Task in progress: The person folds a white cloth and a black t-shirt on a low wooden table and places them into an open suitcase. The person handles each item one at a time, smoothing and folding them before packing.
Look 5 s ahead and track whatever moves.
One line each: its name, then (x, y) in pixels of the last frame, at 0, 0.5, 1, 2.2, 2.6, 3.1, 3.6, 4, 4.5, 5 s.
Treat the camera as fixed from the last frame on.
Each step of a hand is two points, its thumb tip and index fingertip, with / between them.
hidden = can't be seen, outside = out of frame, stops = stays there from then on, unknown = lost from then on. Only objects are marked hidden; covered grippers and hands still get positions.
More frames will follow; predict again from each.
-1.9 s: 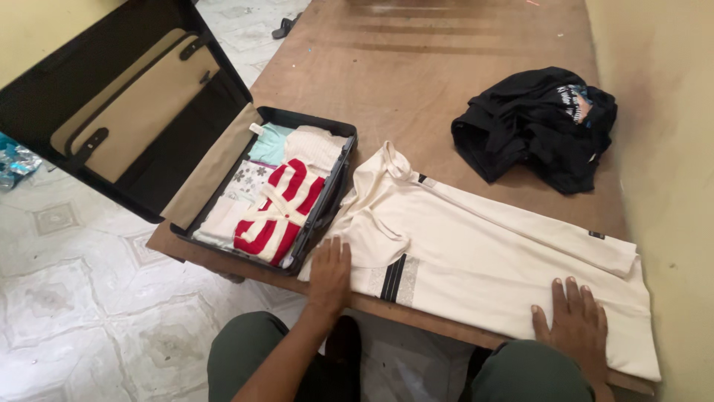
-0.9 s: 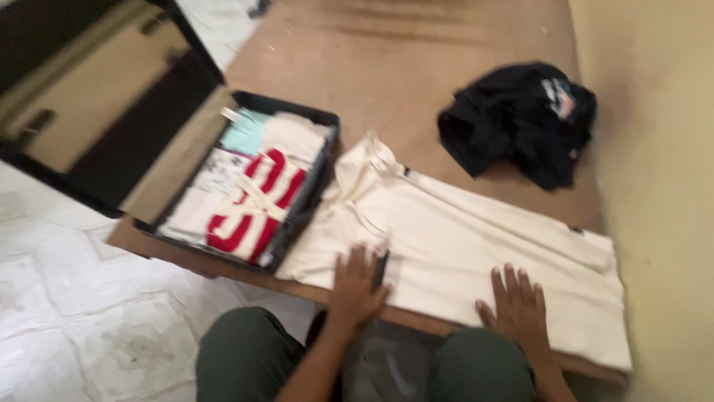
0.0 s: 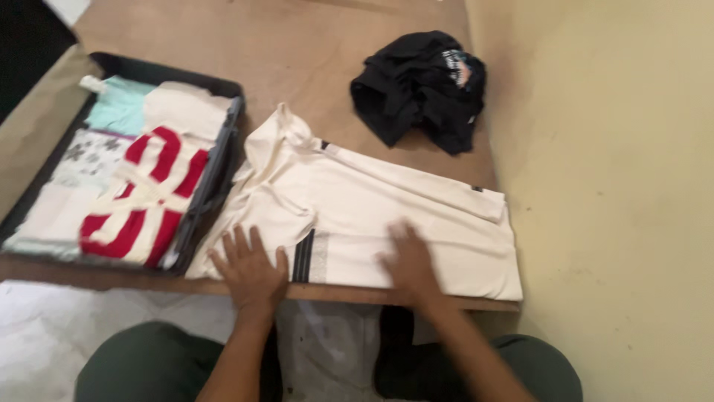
white shirt with black stripe: (363, 223) (363, 223) (363, 223) (374, 225) (370, 225) (370, 225) (370, 225) (384, 228) (392, 226) (390, 222)
left hand: (282, 250)/(252, 228) (284, 253)/(253, 231) (283, 259)/(251, 235) (283, 262)/(251, 239) (278, 262)/(247, 237) (286, 252)/(257, 230) (286, 238)/(267, 212) (285, 167)/(286, 138) (302, 143)/(310, 130) (285, 121)/(292, 115)
right hand: (385, 258)/(396, 226) (426, 254)/(454, 238) (328, 223)/(325, 210) (307, 215)/(307, 209) (266, 236)/(267, 201) (423, 270)/(429, 267) (484, 250)/(489, 241) (487, 221)/(489, 212) (493, 210)/(496, 208) (508, 201)/(513, 203)

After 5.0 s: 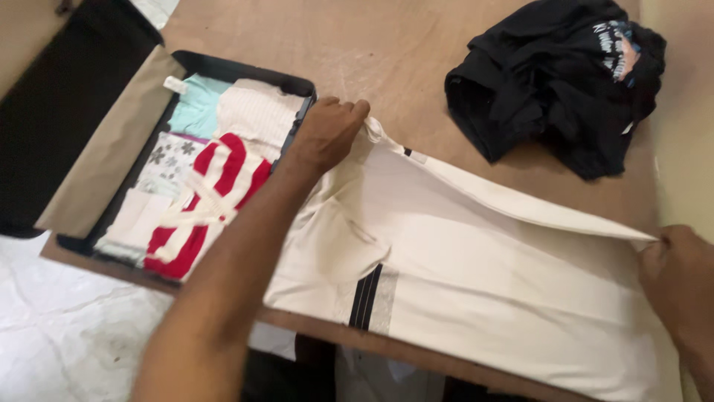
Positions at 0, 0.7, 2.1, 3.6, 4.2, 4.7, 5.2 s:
white shirt with black stripe: (469, 262) (473, 325) (464, 295) (432, 329) stops
left hand: (348, 123)/(357, 117) (321, 276)/(318, 272) (303, 196)/(305, 194) (373, 278)/(356, 240) stops
right hand: (654, 244)/(662, 247) (632, 337)/(646, 319) (592, 295)/(621, 267) (525, 297)/(569, 277) (424, 287)/(451, 253) (440, 265)/(468, 235) (508, 267)/(555, 248)

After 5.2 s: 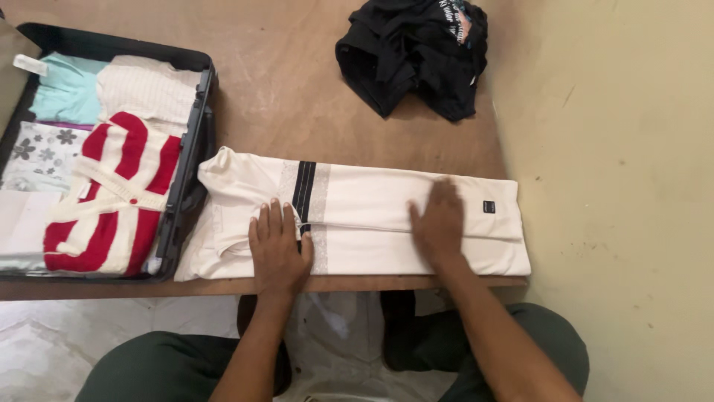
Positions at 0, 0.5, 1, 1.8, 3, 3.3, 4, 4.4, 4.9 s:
white shirt with black stripe: (359, 221) (359, 221) (359, 221) (386, 229) (358, 222) (357, 222) (341, 223) (333, 224) (330, 222)
left hand: (306, 235)/(283, 203) (309, 239)/(284, 210) (283, 214)/(274, 202) (232, 151)/(234, 149) (381, 266)/(362, 230) stops
right hand: (414, 205)/(444, 182) (370, 238)/(385, 208) (381, 240)/(395, 211) (380, 242)/(393, 212) (493, 221)/(512, 219) (495, 223)/(512, 217) (458, 204)/(474, 169) (404, 243)/(425, 204) (406, 219)/(411, 210)

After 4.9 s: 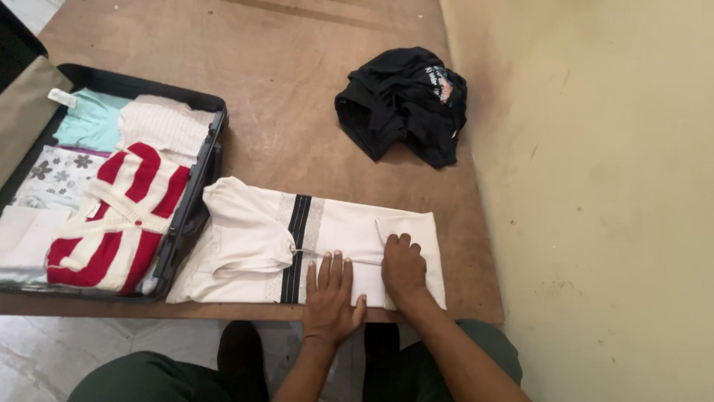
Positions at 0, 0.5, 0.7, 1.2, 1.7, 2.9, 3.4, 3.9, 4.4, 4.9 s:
right hand: (387, 255)/(393, 247) (381, 250)/(395, 243) (370, 265)/(392, 252) (371, 291)/(383, 263) (394, 255)/(409, 222) (361, 263)/(396, 239) (358, 305)/(384, 283) (361, 291)/(375, 281) (399, 278)/(417, 261) (398, 278)/(415, 258)

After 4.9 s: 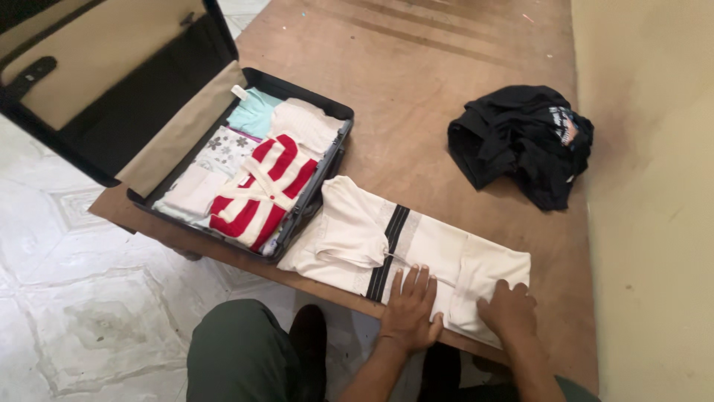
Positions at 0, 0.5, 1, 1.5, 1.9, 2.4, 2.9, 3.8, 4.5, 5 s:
white shirt with black stripe: (409, 259) (411, 261) (417, 260) (428, 265) (469, 284) (453, 279) (397, 254) (397, 263) (469, 268) (462, 269)
left hand: (440, 316)/(432, 276) (441, 318)/(433, 278) (445, 318)/(437, 279) (447, 318)/(451, 285) (429, 302)/(438, 278) (388, 276)/(390, 264) (348, 250)/(349, 242) (417, 291)/(408, 256) (405, 295)/(404, 268) (403, 294)/(403, 268)
right hand: (478, 302)/(500, 287) (506, 298)/(522, 288) (514, 294)/(532, 289) (529, 279)/(536, 278) (576, 293)/(592, 295) (545, 273)/(551, 267) (364, 254)/(376, 246) (446, 233)/(448, 226) (563, 289)/(591, 278) (578, 284)/(585, 287)

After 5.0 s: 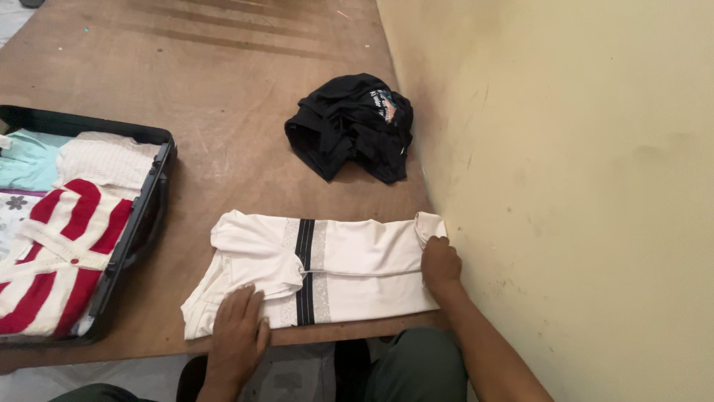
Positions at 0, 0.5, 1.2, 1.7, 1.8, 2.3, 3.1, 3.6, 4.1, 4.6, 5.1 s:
white shirt with black stripe: (318, 271) (313, 270) (314, 270) (312, 271) (316, 270) (314, 270) (313, 274) (320, 267) (270, 269) (259, 277) (266, 276)
left hand: (266, 319)/(259, 292) (265, 319)/(257, 290) (264, 320)/(256, 290) (265, 320)/(257, 290) (265, 321)/(256, 291) (265, 321)/(257, 290) (265, 321)/(257, 290) (252, 314)/(246, 293) (187, 307)/(206, 297) (211, 329)/(192, 301) (244, 353)/(227, 320)
right hand: (427, 246)/(433, 246) (385, 251)/(394, 246) (379, 253)/(389, 242) (375, 268)/(390, 242) (373, 274)/(390, 241) (378, 251)/(384, 250) (388, 277)/(394, 258) (425, 279)/(428, 271) (234, 295)/(235, 272) (277, 344)/(276, 302) (307, 331)/(296, 307)

